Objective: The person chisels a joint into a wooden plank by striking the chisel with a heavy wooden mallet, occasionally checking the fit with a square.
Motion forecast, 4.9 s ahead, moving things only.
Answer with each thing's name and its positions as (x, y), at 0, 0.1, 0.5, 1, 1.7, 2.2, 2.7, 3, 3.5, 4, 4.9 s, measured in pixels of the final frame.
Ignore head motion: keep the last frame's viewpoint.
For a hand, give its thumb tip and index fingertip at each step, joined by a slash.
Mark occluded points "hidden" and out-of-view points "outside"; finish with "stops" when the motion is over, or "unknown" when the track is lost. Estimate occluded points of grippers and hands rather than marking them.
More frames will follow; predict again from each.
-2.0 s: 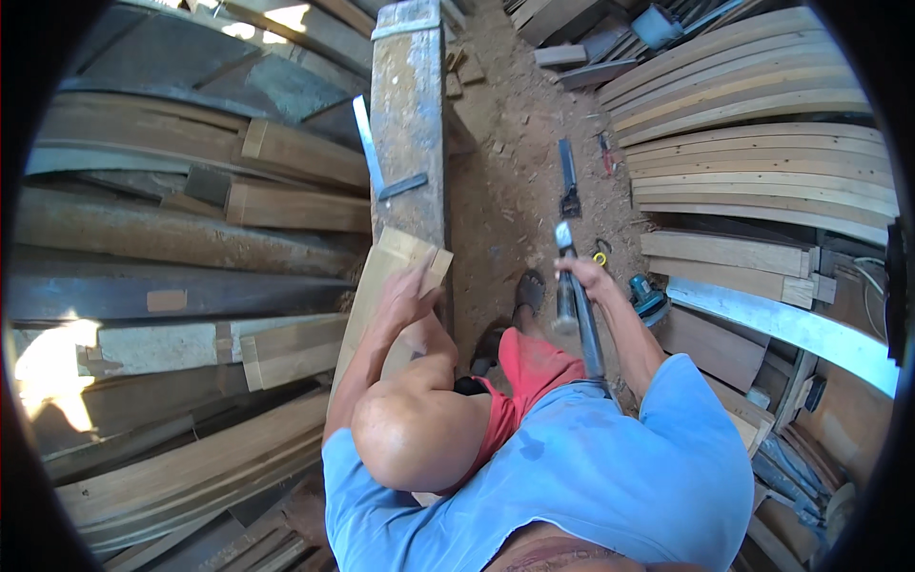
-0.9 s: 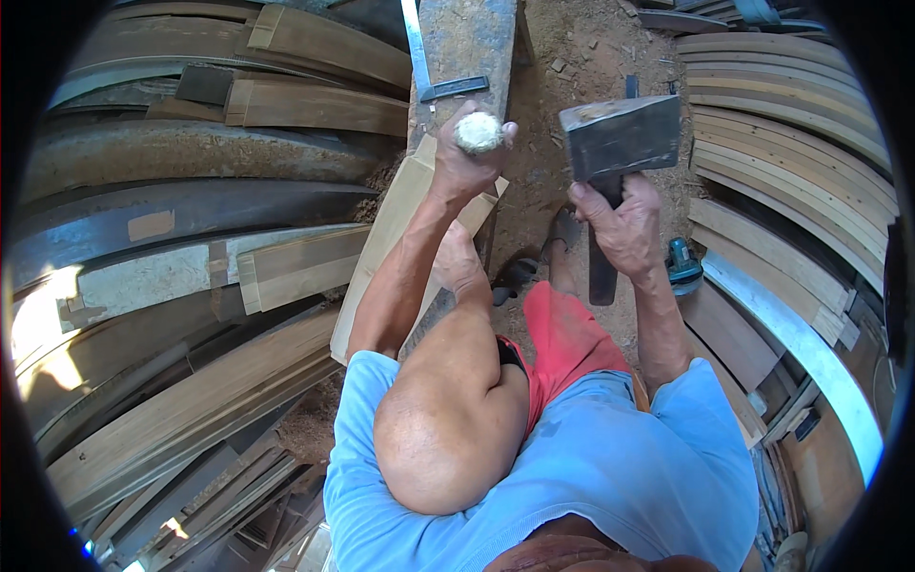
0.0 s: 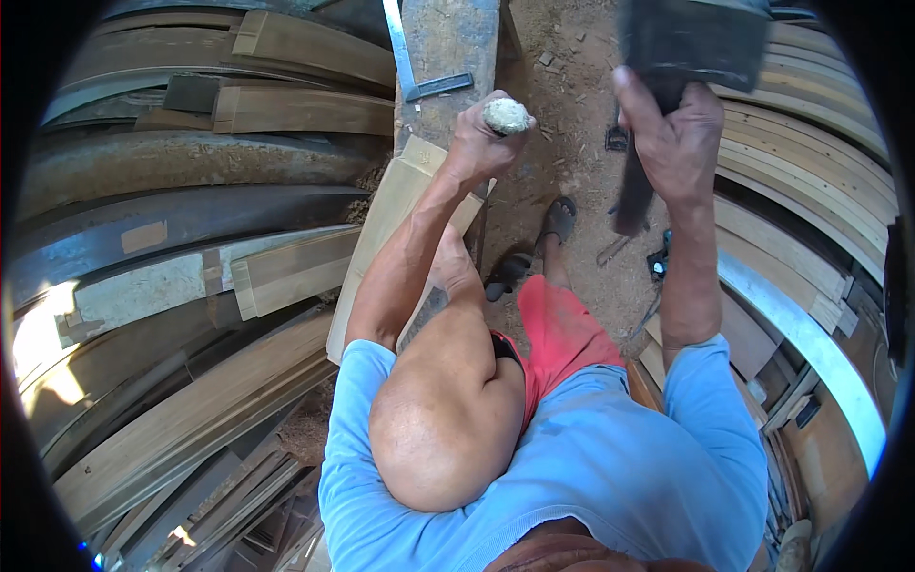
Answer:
chisel with frayed handle end: (496, 126) (499, 125) (445, 152) (438, 158) (448, 161) (458, 197) (448, 213) (464, 222) (439, 167) (451, 210) (422, 201)
heavy dark mallet: (672, 79) (669, 82) (588, 142) (673, 122) (750, 149) (550, 183) (549, 158) (542, 192) (620, 145) (543, 191) (590, 230)
left hand: (532, 124)/(513, 125) (533, 122)/(514, 122) (493, 137)/(475, 141) (483, 139)/(466, 144) (484, 140)/(469, 150) (496, 174)/(490, 158) (485, 201)/(484, 180) (495, 200)/(494, 172) (478, 146)/(464, 155) (486, 185)/(485, 164) (465, 206)/(493, 177)
right hand: (600, 90)/(606, 99) (591, 95)/(599, 102) (555, 165)/(560, 151) (610, 138)/(616, 134) (696, 141)/(695, 107) (544, 196)/(540, 173) (536, 205)/(519, 177) (538, 207)/(529, 187) (575, 170)/(570, 151) (529, 201)/(532, 188) (563, 238)/(563, 229)

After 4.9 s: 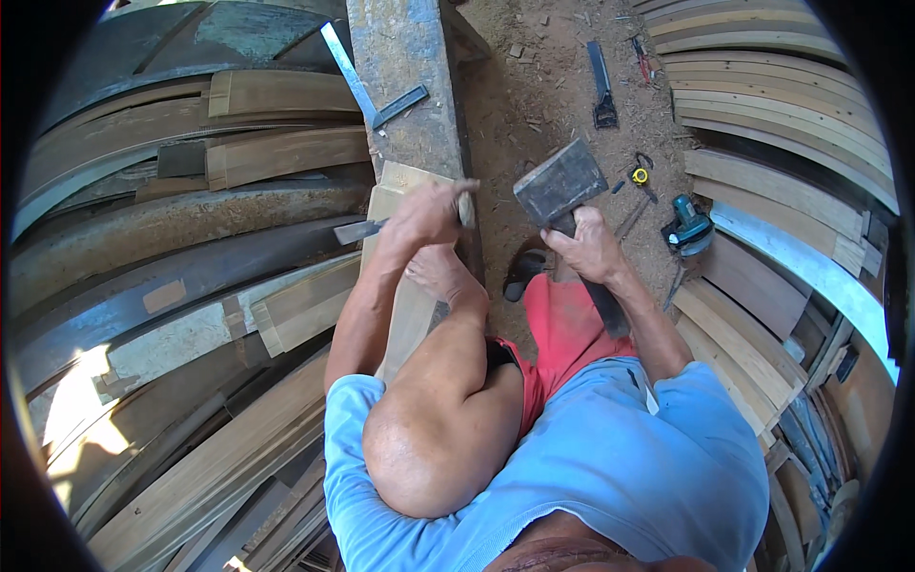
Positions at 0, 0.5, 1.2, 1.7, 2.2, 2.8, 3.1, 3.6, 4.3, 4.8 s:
chisel with frayed handle end: (407, 220) (396, 203) (422, 169) (430, 193) (432, 242) (441, 253) (397, 177) (392, 220) (449, 159) (449, 178)
heavy dark mallet: (575, 217) (591, 210) (609, 158) (523, 142) (500, 189) (517, 207) (571, 191) (594, 208) (589, 201) (587, 180)
left hand: (450, 217)/(471, 183) (437, 199)/(434, 177) (453, 146)/(447, 147) (458, 181)/(450, 169) (463, 219)/(452, 198) (461, 214)/(445, 199) (428, 151)/(416, 131) (439, 224)/(442, 209) (494, 153)/(472, 133) (487, 180)/(479, 165)
right hand: (548, 231)/(548, 222) (564, 220)/(568, 218) (566, 177)/(570, 175) (504, 179)/(508, 160) (493, 207)/(495, 192) (507, 221)/(503, 200) (539, 216)/(536, 199) (566, 214)/(569, 217) (562, 206)/(568, 211) (554, 197)/(558, 199)

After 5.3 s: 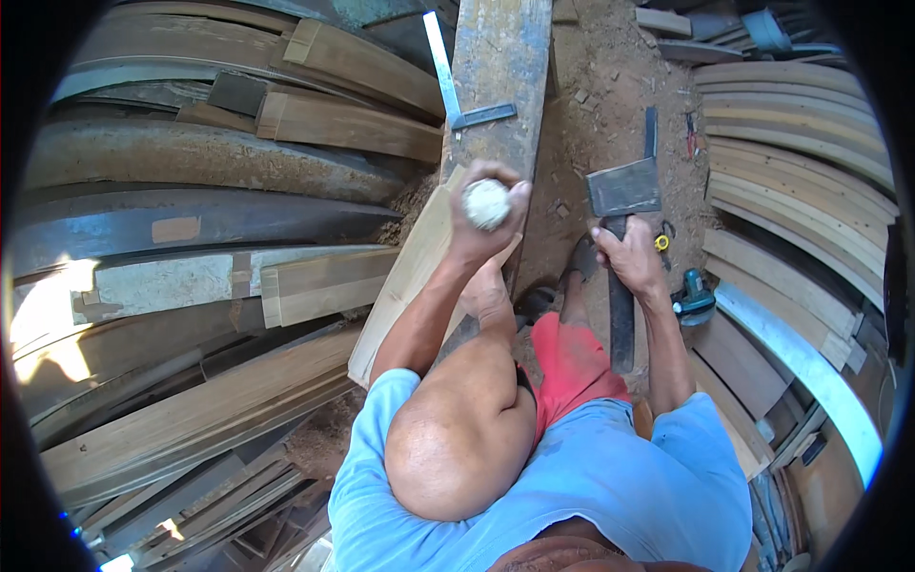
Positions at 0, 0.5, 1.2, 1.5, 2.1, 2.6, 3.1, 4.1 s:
light wooden plank with tenon: (417, 275) (417, 275) (417, 275) (428, 296) (434, 294) (440, 295) (440, 293) (454, 327)
chisel with frayed handle end: (486, 207) (393, 228) (461, 234) (475, 253) (442, 240) (588, 267) (707, 349) (646, 314)
heavy dark mallet: (623, 229) (523, 45) (526, 64) stops
left hand: (528, 193)/(516, 184) (463, 218)/(447, 205) (487, 236)/(466, 202) (401, 279)/(392, 286) (404, 311)/(403, 313) (415, 317)/(405, 320) (420, 312)/(401, 320) (441, 318)/(415, 322)
right hand: (594, 231)/(601, 242) (534, 84)/(545, 73) (516, 211)/(520, 212) (514, 227)/(529, 223) (480, 214)/(490, 202) (589, 223)/(600, 224) (690, 319)/(688, 324) (648, 242)/(648, 244)

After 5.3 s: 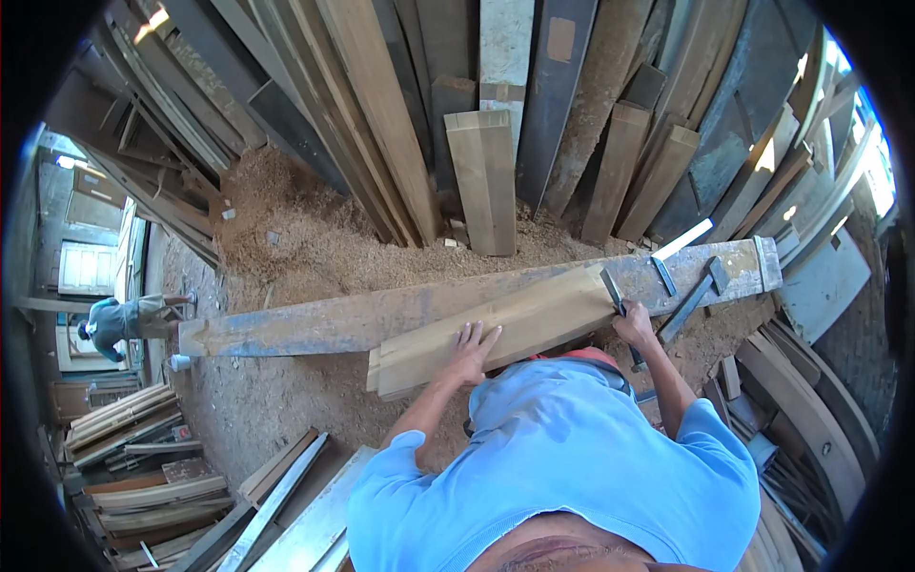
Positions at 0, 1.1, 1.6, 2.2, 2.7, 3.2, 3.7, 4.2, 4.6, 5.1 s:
light wooden plank with tenon: (493, 329) (524, 288) (540, 299) (558, 293) (554, 294) (560, 289) (564, 287) (537, 292) (533, 299) (533, 299)
chisel with frayed handle end: (620, 307) (613, 284) stops
metal try square: (669, 249) (669, 249) (668, 254) (636, 241) (602, 249) (592, 250) (616, 261) (614, 276) (608, 279) (608, 303)
left hand: (477, 370)/(500, 328) (495, 305)/(490, 283) (560, 304)/(570, 278) (564, 304)/(576, 275) (562, 302)/(575, 273) (572, 305)/(573, 275) (578, 291)/(579, 266) (572, 274)/(578, 272) (576, 261)/(577, 272) (582, 279)/(581, 281)
right hand: (620, 317)/(621, 313) (612, 295)/(625, 285) (651, 285)/(658, 278) (659, 287)/(656, 285) (594, 301)/(592, 306) (585, 299)/(585, 295) (601, 297)/(602, 298) (579, 285)/(586, 279) (559, 287)/(573, 296) (557, 288)/(569, 297)

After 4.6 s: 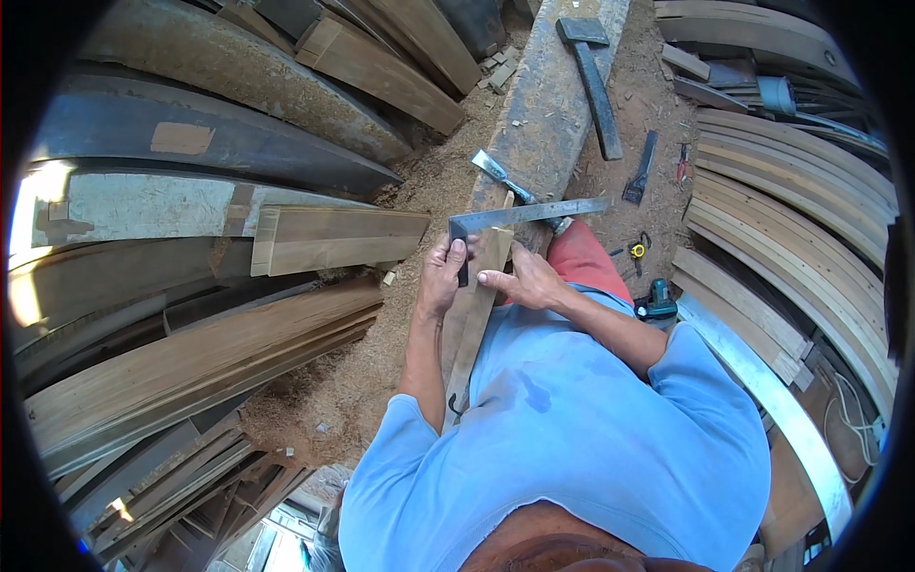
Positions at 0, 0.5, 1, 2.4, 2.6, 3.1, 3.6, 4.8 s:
light wooden plank with tenon: (479, 307) (479, 308) (478, 307) (474, 300) (478, 296) (488, 292) (489, 308) (500, 292)
metal try square: (503, 217) (531, 231) (534, 233) (459, 165) (446, 169) (449, 177) (513, 191) (535, 122)
left hand: (462, 241)/(475, 239) (486, 237)/(488, 235) (486, 239)/(489, 236) (430, 227)/(429, 219) (432, 243)/(430, 235) (456, 255)/(452, 246) (493, 260)/(493, 250) (528, 254)/(486, 214)
right hand: (481, 279)/(500, 245) (481, 282)/(499, 249) (480, 284)/(497, 256) (479, 279)/(499, 255) (483, 281)/(505, 255) (511, 273)/(521, 221) (513, 278)/(503, 243) (561, 174)/(563, 154)

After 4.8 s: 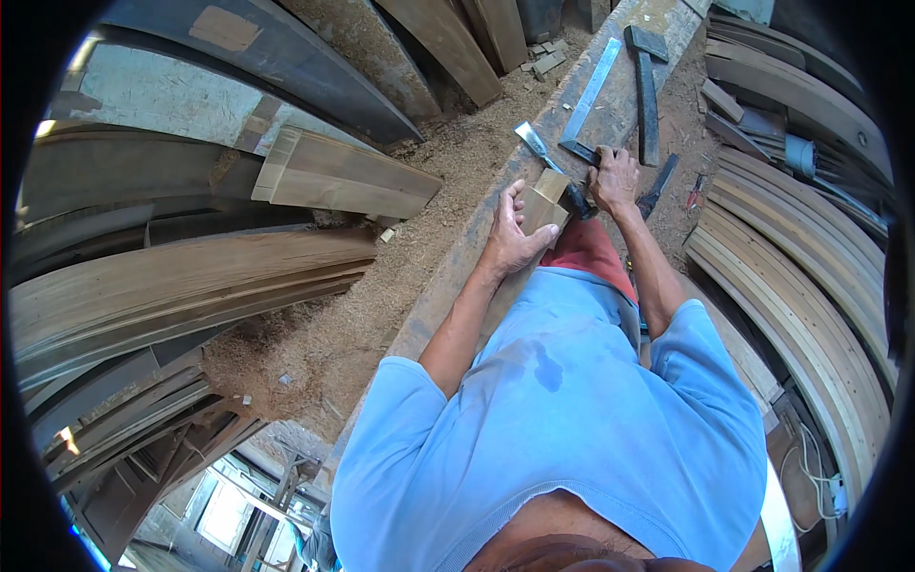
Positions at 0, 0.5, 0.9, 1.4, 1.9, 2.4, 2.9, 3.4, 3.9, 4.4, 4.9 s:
light wooden plank with tenon: (518, 265) (519, 259) (510, 269) (496, 265) (496, 268) (506, 270) (512, 265) (488, 280) (463, 295) (457, 281) (458, 271)
chisel with frayed handle end: (552, 167) (552, 167) (552, 167) (552, 167) (552, 167) (552, 167) (552, 167) (552, 167) (557, 171) (566, 174) (605, 165)
left hand: (556, 231)/(518, 185) (551, 232)/(517, 185) (545, 231)/(512, 183) (523, 217)/(496, 172) (526, 213)/(497, 170) (541, 222)/(511, 179) (531, 303)/(516, 237) (521, 312)/(516, 252) (509, 294)/(506, 256) (515, 284)/(498, 241) (530, 243)/(536, 214)
right hand: (594, 167)/(600, 148) (572, 203)/(558, 182) (577, 217)/(562, 209) (554, 211)/(547, 192) (547, 210)/(540, 195) (574, 205)/(558, 199) (571, 225)/(560, 209) (555, 227)/(567, 221) (573, 209)/(578, 193) (581, 212)/(579, 193) (609, 198)/(610, 191)

